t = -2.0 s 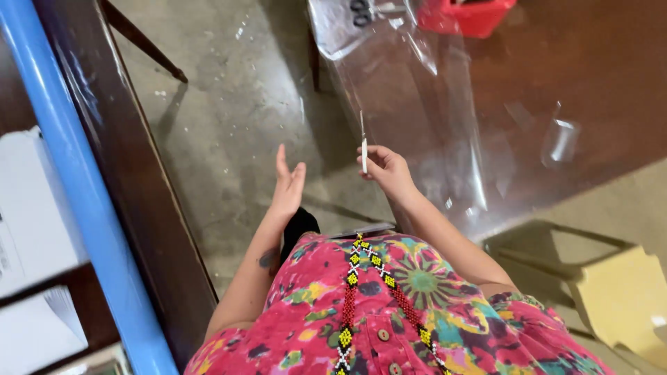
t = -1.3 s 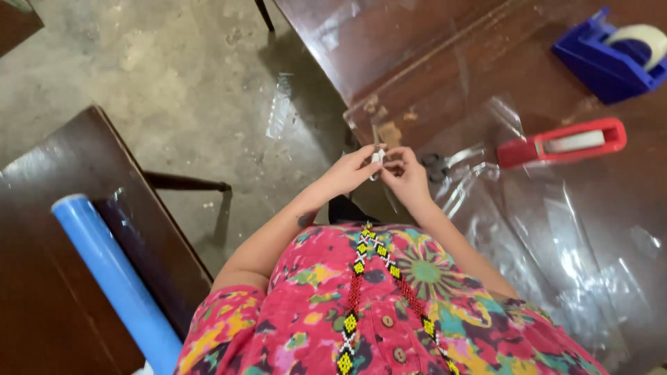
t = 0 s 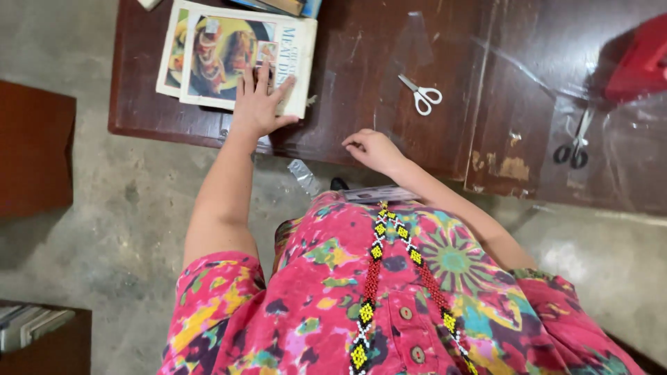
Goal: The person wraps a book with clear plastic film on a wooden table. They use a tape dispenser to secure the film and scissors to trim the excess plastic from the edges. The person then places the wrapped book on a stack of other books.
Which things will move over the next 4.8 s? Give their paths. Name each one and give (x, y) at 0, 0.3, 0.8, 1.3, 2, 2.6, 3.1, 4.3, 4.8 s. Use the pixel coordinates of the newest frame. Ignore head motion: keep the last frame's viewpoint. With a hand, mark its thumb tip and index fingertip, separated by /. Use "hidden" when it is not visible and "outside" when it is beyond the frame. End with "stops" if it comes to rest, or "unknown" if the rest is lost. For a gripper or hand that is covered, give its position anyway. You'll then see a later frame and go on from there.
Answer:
black-handled scissors: (576, 143) (576, 143) (576, 143) (556, 132) (525, 115) (401, 57) (399, 62) hidden hidden
Creative Meat Dishes cookbook: (248, 60) (257, 67) (407, 111) (656, 186) (657, 184) (497, 106) (521, 102) (504, 93) (537, 97)
clear plastic film sheet: (636, 156) (636, 156) (636, 156) (636, 156) (636, 156) (636, 156) (636, 156) (514, 116) (538, 118)
left hand: (294, 120)/(293, 73) (304, 110)/(315, 88) (410, 116)/(406, 87) (537, 146)/(541, 119) (513, 159)/(532, 129) (405, 94)/(412, 66) (420, 105)/(405, 79) (440, 73)/(456, 39) (459, 85)/(490, 36)
right hand: (350, 147)/(347, 142) (347, 157)/(344, 152) (414, 136)/(412, 125) (659, 216)/(657, 205) outside/(666, 194) (524, 116)/(515, 114) (562, 103)/(550, 103) (533, 91)/(553, 78) (474, 148)/(489, 123)

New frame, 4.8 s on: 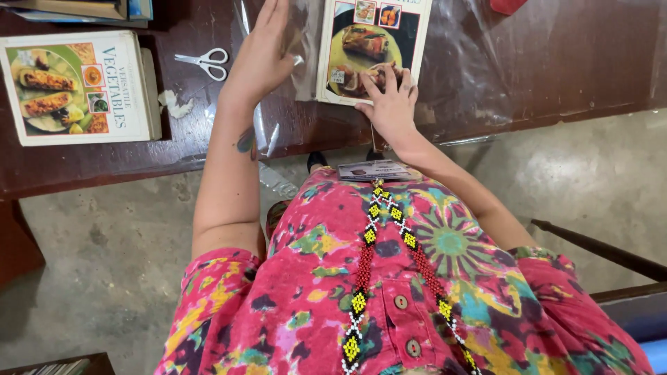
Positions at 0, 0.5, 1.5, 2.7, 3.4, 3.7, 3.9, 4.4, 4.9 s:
Creative Meat Dishes cookbook: (372, 42) (360, 39) (360, 39) (360, 39) (353, 40) (353, 45) (352, 49) (350, 53) (359, 52)
clear plastic film sheet: (380, 65) (373, 60) (399, 78) (403, 65) (397, 63) (396, 67) (395, 65) (394, 69) (398, 70)
left hand: (288, 54)/outside (244, 38)/outside (385, 66)/(389, 6) (381, 80)/(372, 25) (299, 94)/(312, 72) (300, 93)/(296, 61) (295, 95)/(301, 66) (294, 100)/(309, 76) (310, 110)/(327, 92)
right hand: (359, 108)/(363, 77) (353, 117)/(356, 87) (390, 80)/(393, 72) (381, 58)/(378, 61) (388, 79)/(390, 86) (405, 70)/(411, 62) (396, 77)/(404, 56) (390, 87)/(396, 67) (394, 87)/(401, 86)

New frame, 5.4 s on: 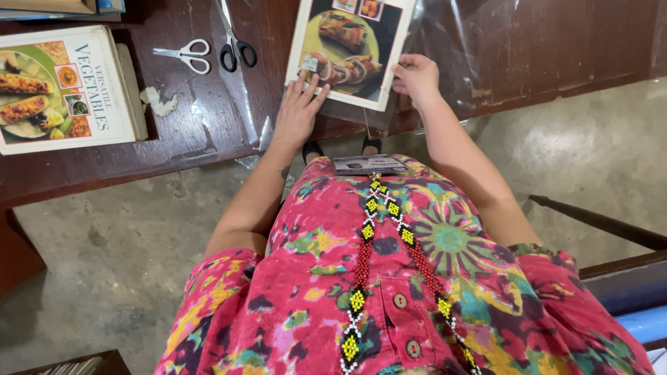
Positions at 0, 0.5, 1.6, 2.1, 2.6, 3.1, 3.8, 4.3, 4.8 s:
Creative Meat Dishes cookbook: (349, 42) (320, 36) (313, 37) (313, 38) (310, 38) (308, 27) (324, 24) (326, 27) (319, 10)
clear plastic film sheet: (391, 54) (369, 47) (364, 42) (364, 44) (365, 44) (365, 35) (375, 38) (375, 40) (377, 30)
left hand: (310, 106)/(327, 85) (281, 97)/(274, 65) (326, 122)/(325, 88) (328, 123)/(334, 93) (307, 92)/(311, 83) (336, 4)/outside (292, 68)/(280, 39) (311, 67)/(303, 32) outside
right hand: (392, 65)/(396, 59) (380, 41)/(384, 37) (377, 42)/(383, 31) (380, 43)/(385, 32) (385, 30)/(387, 16) (369, 21)/(365, 8) (396, 44)/(398, 41) (395, 27)/(386, 37) (403, 14)/(384, 27)

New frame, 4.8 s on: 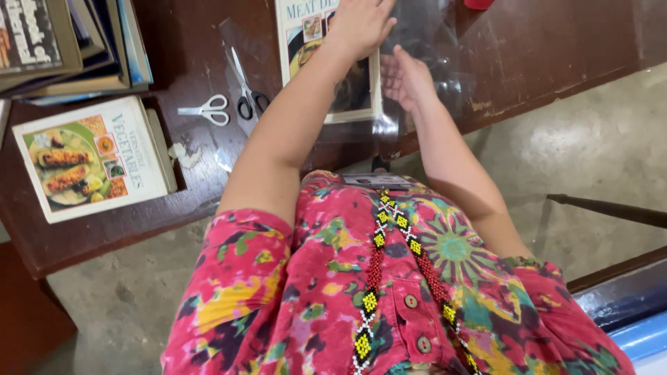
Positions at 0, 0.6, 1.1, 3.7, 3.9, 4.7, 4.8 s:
Creative Meat Dishes cookbook: (325, 54) (323, 58) (328, 63) (323, 58) (328, 57) (342, 52) (341, 52)
clear plastic film sheet: (375, 63) (371, 65) (369, 65) hidden hidden (394, 54) (391, 51)
left hand: (395, 19)/(392, 1) (373, 52)/(376, 35) (367, 57)/(363, 30) unknown
right hand: (398, 46)/(382, 59) (365, 62)/(364, 49) (410, 31)/(409, 21) (284, 47)/(275, 38) (316, 30)/(310, 23) outside outside

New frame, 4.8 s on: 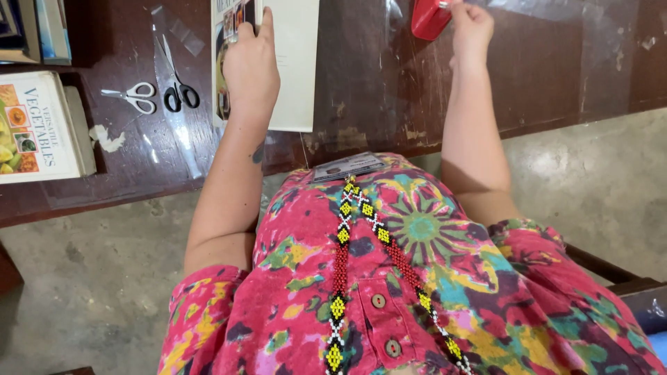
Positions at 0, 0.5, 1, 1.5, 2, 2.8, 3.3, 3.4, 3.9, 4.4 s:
black-handled scissors: (176, 81) (176, 81) (176, 81) (176, 81) (176, 81) (176, 81) (162, 78) (160, 79) (321, 107) (364, 139)
Creative Meat Dishes cookbook: (271, 60) (266, 63) (252, 65) (237, 67) (279, 60) (272, 83) stops
clear plastic film sheet: (328, 68) (321, 76) (315, 77) (309, 77) (301, 77) (321, 87) stops
left hand: (256, 63)/(262, 9) (218, 51)/outside unknown
right hand: outside/(453, 10) (420, 38)/(415, 43) (204, 16)/outside (151, 25)/(168, 4) (266, 78)/(249, 61) (334, 89)/(336, 55) (323, 75)/(330, 55) (319, 83)/(324, 63) (327, 128)/(332, 114) (376, 157)/(372, 141)

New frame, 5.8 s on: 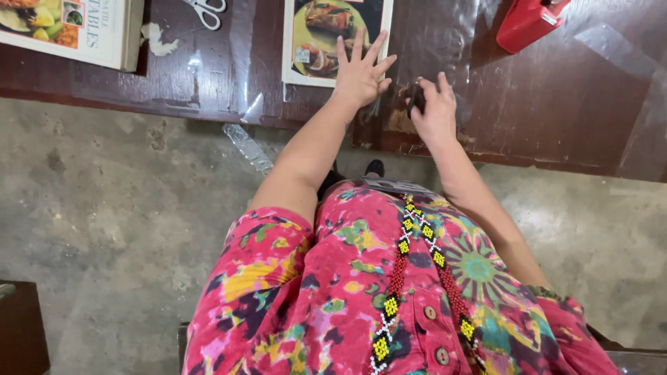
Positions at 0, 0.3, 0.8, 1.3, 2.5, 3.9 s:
black-handled scissors: (415, 96) (408, 86) (414, 143) (413, 131) (410, 114) (417, 44)
left hand: (390, 83)/(395, 57) (386, 82)/(392, 54) (389, 130)/(399, 113) (387, 124)/(395, 98) (389, 128)/(396, 108) (390, 134)/(389, 118)
right hand: (413, 102)/(425, 81) (415, 108)/(419, 86) (412, 148)/(401, 156) (407, 135)/(398, 140) (402, 120)/(398, 125) (408, 50)/(416, 59)

